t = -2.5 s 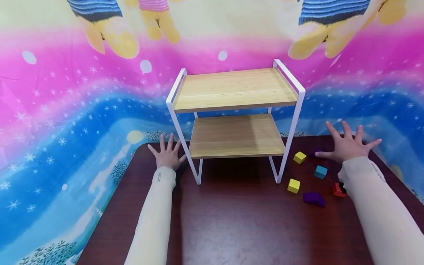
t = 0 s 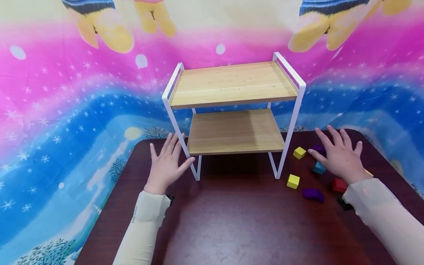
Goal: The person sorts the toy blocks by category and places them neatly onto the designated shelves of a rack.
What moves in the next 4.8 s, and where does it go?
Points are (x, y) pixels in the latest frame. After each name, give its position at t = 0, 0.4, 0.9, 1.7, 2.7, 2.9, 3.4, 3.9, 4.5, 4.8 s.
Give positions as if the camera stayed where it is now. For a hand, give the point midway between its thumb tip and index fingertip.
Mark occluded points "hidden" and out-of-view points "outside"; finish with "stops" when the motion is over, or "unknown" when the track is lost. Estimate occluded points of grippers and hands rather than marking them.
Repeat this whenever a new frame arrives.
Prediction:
right hand: (316, 139) (313, 143) (307, 152) (298, 170) (297, 182) (296, 183) (295, 183) (295, 182) (297, 179) (296, 176)

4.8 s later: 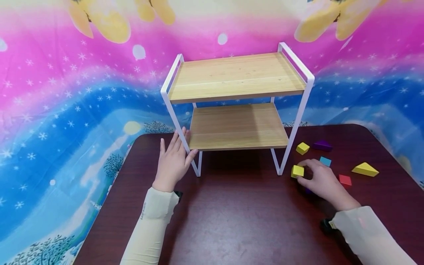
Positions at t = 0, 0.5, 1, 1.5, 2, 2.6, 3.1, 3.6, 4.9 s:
yellow cube block: (297, 172) (296, 171) (295, 167) (295, 166) (293, 164) (288, 158) (280, 151) (272, 146) (252, 138)
right hand: (300, 173) (299, 172) (298, 168) (298, 167) (296, 164) (292, 158) (284, 151) (275, 147) (257, 138)

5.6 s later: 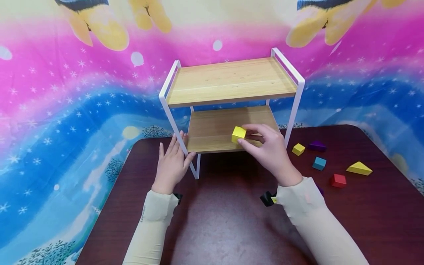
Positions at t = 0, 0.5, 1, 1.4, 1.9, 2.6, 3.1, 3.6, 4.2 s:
yellow cube block: (239, 135) (229, 131) (220, 134) (212, 137) (204, 138) (198, 139) stops
right hand: (243, 135) (233, 132) (224, 135) (215, 137) (207, 139) (201, 139) (200, 142) stops

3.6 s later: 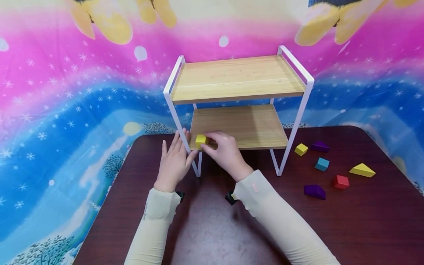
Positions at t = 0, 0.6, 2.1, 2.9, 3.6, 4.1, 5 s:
right hand: (204, 141) (206, 142) (235, 150) (252, 154) (272, 150) (289, 146) (311, 140)

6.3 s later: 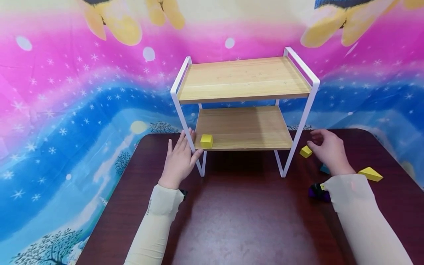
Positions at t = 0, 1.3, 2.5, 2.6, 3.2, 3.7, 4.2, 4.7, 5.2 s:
right hand: (313, 138) (311, 147) stops

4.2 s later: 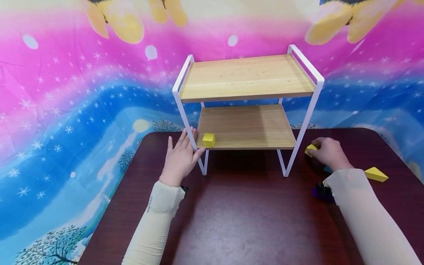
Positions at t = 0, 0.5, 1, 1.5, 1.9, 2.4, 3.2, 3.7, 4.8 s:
yellow cube block: (311, 150) (312, 151) (312, 150) (311, 150) (311, 150) (310, 150) (310, 153) (309, 156) (296, 160)
right hand: (314, 149) (314, 150) (314, 149) (313, 150) (312, 149) (311, 151) (310, 154) (309, 158) (296, 160)

